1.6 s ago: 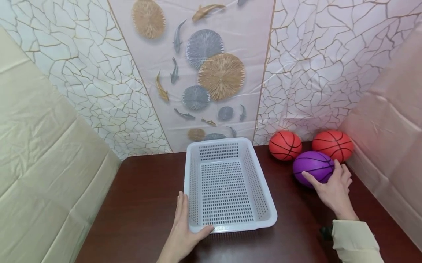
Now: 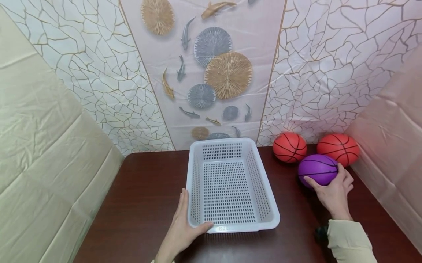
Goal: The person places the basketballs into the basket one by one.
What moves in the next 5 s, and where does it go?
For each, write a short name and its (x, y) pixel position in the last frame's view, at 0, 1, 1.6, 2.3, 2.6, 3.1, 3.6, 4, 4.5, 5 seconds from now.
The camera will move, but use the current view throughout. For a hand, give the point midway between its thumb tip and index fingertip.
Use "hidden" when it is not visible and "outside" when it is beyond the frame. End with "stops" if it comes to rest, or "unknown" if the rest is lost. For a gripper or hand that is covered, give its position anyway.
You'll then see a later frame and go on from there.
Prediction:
purple basketball: (318, 171) (319, 169) (305, 165) (287, 166) (277, 169) (264, 177) (255, 184) (251, 187) (245, 193) (242, 195)
right hand: (326, 170) (330, 168) (317, 163) (301, 167) (291, 171) (277, 178) (267, 184) (261, 188) (254, 191) (251, 193)

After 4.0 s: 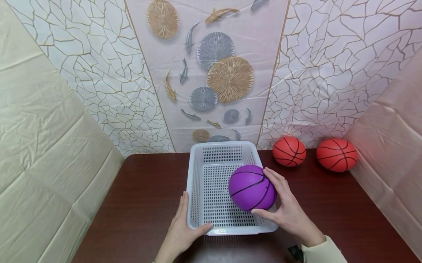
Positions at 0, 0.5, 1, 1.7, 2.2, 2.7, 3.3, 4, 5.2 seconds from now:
purple basketball: (253, 188) (246, 193) (244, 196) (240, 196) (234, 201) stops
right hand: (262, 191) (254, 194) (251, 195) (246, 195) (249, 189) (273, 171) (301, 152) (303, 146) (298, 147)

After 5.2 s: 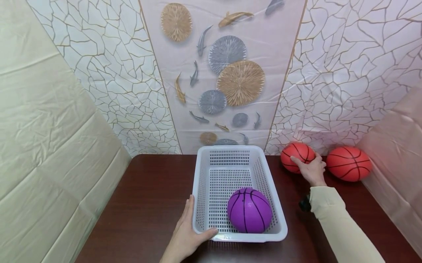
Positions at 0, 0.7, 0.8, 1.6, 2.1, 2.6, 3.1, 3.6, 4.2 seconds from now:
small red basketball: (298, 157) (298, 157) (298, 157) (299, 158) (303, 158) (304, 158) (303, 155) (299, 151) (291, 149)
right hand: (308, 154) (305, 155) (305, 154) (306, 155) (312, 156) (315, 156) (315, 153) (311, 150) (302, 147)

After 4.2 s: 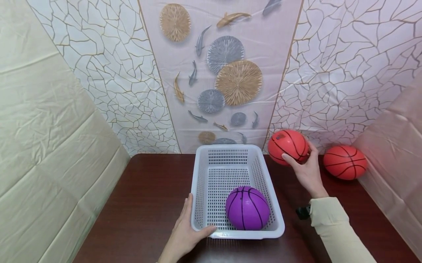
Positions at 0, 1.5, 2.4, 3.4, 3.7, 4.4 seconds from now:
small red basketball: (288, 148) (274, 151) (270, 153) (241, 168) stops
right hand: (299, 146) (284, 149) (282, 151) (287, 149) (297, 147) (349, 148)

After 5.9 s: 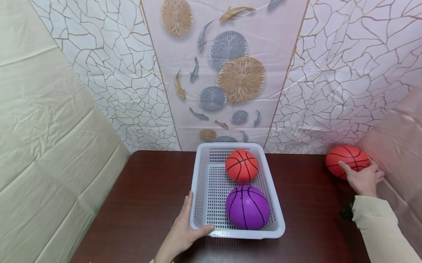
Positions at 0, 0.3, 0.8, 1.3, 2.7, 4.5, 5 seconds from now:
right hand: (360, 162) (358, 161) (357, 159) (354, 156) (353, 161) unknown

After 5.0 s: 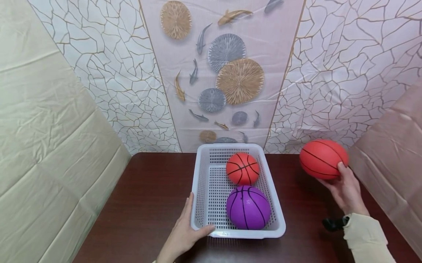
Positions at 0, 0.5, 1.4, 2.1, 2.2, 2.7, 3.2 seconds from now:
large red basketball: hidden hidden (312, 151) (303, 151) (302, 151) (274, 161) (215, 176)

